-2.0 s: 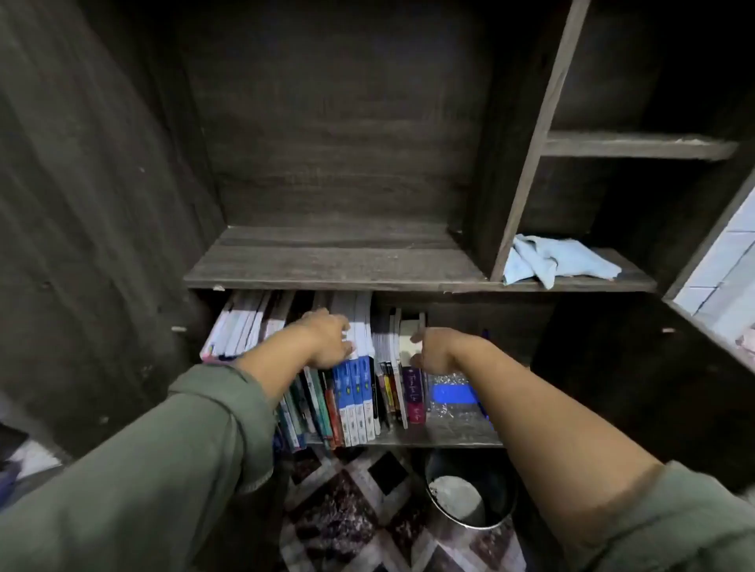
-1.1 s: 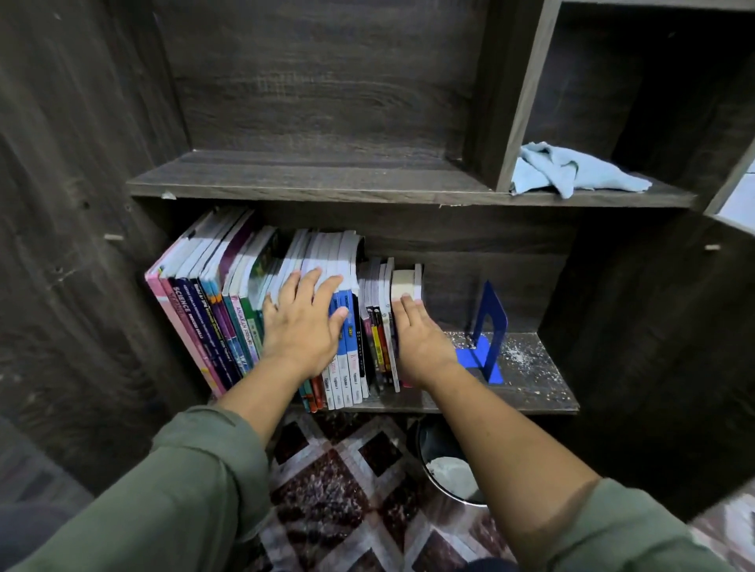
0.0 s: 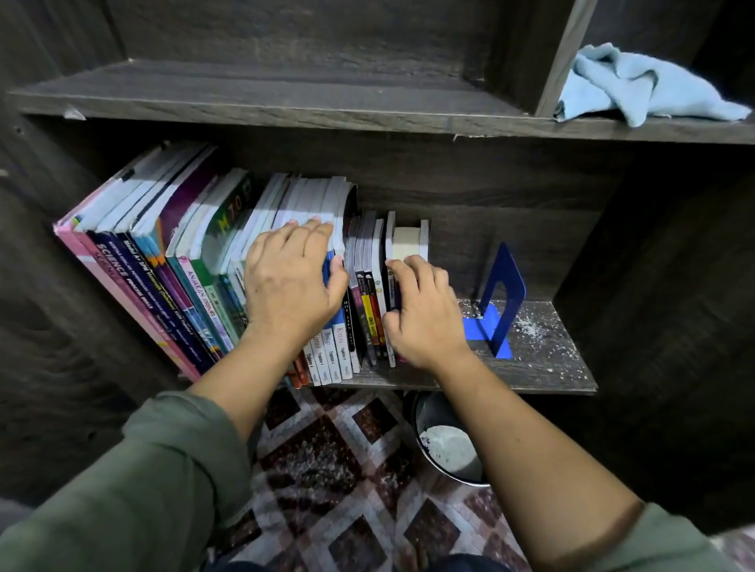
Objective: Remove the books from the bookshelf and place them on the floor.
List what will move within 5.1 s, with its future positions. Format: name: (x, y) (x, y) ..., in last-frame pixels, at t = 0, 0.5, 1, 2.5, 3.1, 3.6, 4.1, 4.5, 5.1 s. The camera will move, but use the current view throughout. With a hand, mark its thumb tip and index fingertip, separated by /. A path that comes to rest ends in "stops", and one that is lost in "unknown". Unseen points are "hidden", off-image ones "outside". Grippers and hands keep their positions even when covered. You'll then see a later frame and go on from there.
thick purple book bundled with thin grey SPM books: (406, 277) (412, 271) (419, 272) outside outside outside outside stops
left hand: (332, 253)/(321, 228) (331, 253)/(321, 227) (334, 252)/(322, 225) outside (626, 562)/(604, 550) (640, 567)/(612, 555) (468, 428)/(475, 401) (322, 287)/(306, 233) (321, 287)/(300, 223)
right hand: (391, 310)/(395, 262) (387, 299)/(396, 258) (392, 296)/(451, 278) outside outside outside (553, 541)/(551, 510) (416, 361)/(418, 325) (355, 316)/(360, 260)

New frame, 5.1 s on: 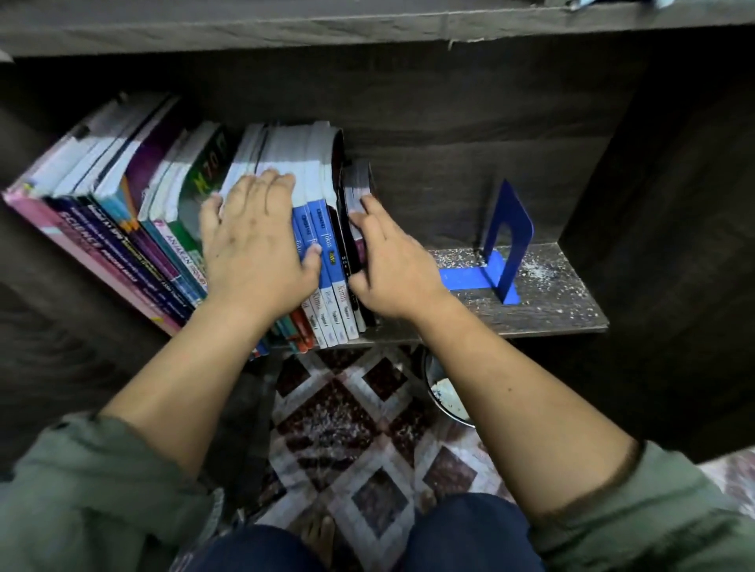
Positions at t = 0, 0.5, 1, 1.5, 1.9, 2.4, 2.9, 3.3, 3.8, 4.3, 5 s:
bunch of thin books with red and black Cerita Hantu cover: (357, 230) (355, 228) (380, 224) (441, 239) (632, 477) outside (736, 540) (709, 545) (722, 545) stops
left hand: (315, 243)/(284, 172) (312, 244)/(284, 173) (311, 245)/(283, 172) (315, 255)/(285, 181) (582, 477)/(570, 415) (737, 538)/(704, 518) (649, 491)/(633, 486) unknown
right hand: (355, 271)/(353, 211) (344, 250)/(353, 217) (368, 273)/(408, 202) (448, 305)/(475, 285) outside/(699, 543) outside outside outside/(700, 555) (622, 521)/(633, 503) (411, 334)/(406, 307) (303, 263)/(307, 191)

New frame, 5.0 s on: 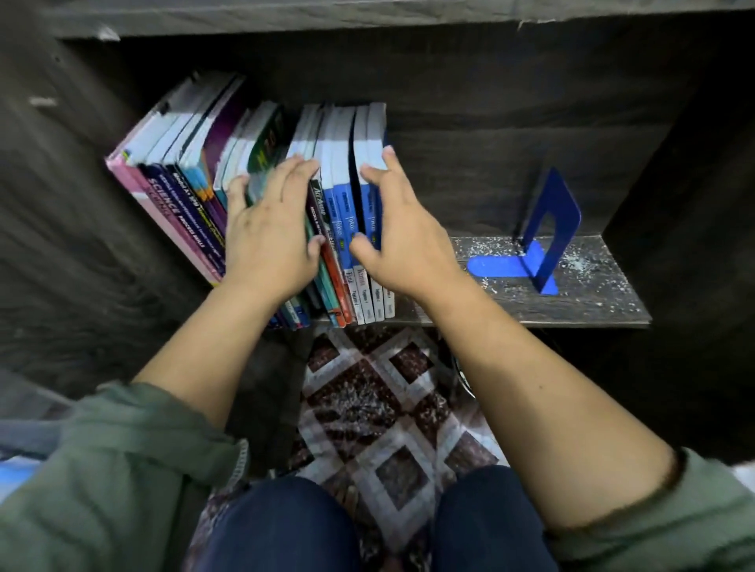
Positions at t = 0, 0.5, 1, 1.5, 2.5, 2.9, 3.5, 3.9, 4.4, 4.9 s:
bunch of four blue and white Fokus textbooks: (360, 218) (360, 218) (360, 218) (361, 215) (425, 207) (577, 393) outside outside outside outside
left hand: (322, 238)/(310, 159) (315, 239)/(305, 155) (313, 236)/(304, 155) (314, 238)/(306, 156) (384, 210)/(429, 146) (603, 442)/(653, 421) outside outside (724, 509)/(736, 513) (667, 536)/(706, 514)
right hand: (356, 237)/(364, 168) (342, 231)/(338, 166) (337, 217)/(349, 168) (331, 213)/(353, 172) (409, 282)/(451, 262) (654, 518)/(716, 471) outside outside outside outside

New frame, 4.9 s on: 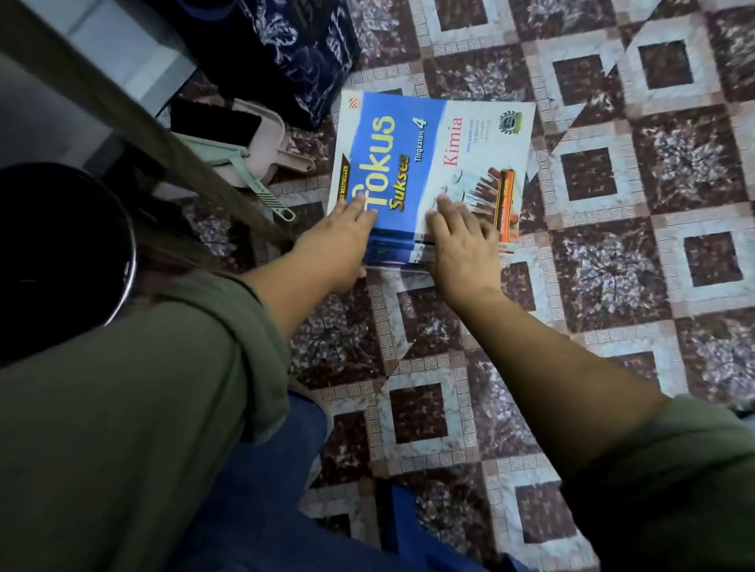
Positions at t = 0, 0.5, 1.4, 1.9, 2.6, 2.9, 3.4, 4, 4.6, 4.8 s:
bunch of textbooks with Ekonomi Malaysia cover: outside outside outside outside hidden outside outside (291, 311) (394, 304) (399, 305)
left hand: (356, 264)/(370, 206) outside unknown
right hand: (441, 250)/(433, 212) (56, 376)/(42, 320) unknown

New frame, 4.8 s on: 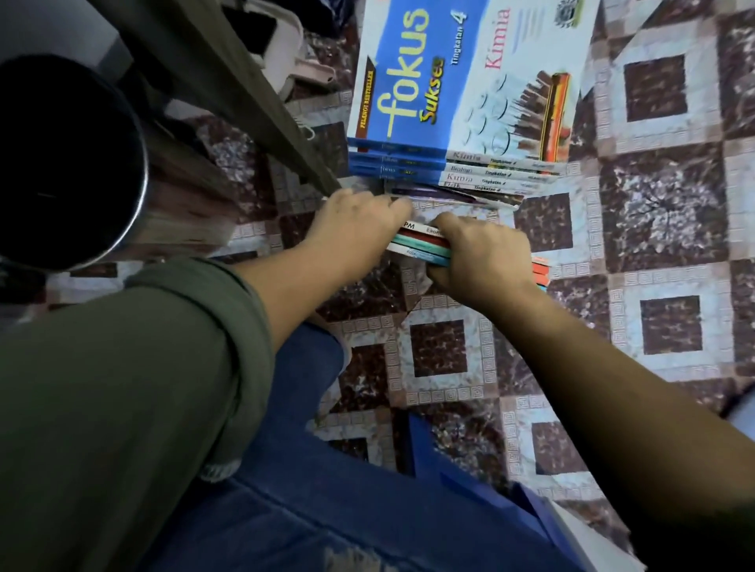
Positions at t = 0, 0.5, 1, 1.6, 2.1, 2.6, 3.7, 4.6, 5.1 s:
bunch of textbooks with Ekonomi Malaysia cover: (422, 242) (443, 242) (424, 260) (425, 257) (409, 286) stops
left hand: (383, 231)/(396, 208) (377, 248)/(401, 219) unknown
right hand: (429, 255)/(436, 221) (438, 269)/(439, 232) (403, 331)/(405, 274) (409, 327)/(408, 273) (365, 274)/(367, 229) outside unknown

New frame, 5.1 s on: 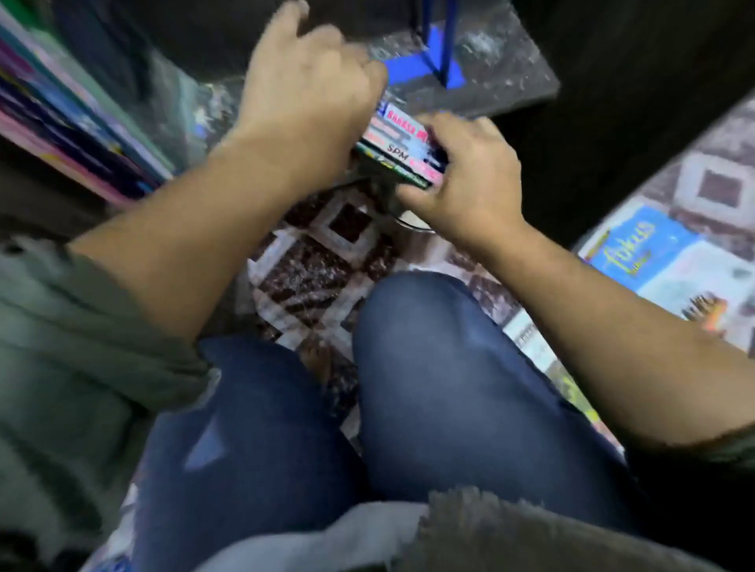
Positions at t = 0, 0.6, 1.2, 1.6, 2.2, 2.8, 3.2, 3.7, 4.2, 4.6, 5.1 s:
bunch of small books with purple Bahasa Melayu cover: (395, 142) (595, 306) (580, 346) (585, 339) (548, 318) (548, 318) (548, 318) (548, 318) (548, 318) (548, 318) hidden
bunch of large workbooks with pink cover: (77, 112) (77, 112) (77, 112) (77, 112) (77, 112) (77, 112) outside outside (185, 68) (224, 100) (222, 98)
left hand: (357, 121)/(351, 83) (574, 293)/(595, 262) unknown
right hand: (399, 182)/(412, 138) (578, 332)/(594, 301) (558, 387)/(567, 354) (562, 362)/(569, 335) (425, 181)/(427, 142) (89, 91)/outside (5, 90)/outside outside (252, 24)/outside (358, 158)/(317, 92) (337, 143)/(318, 88)

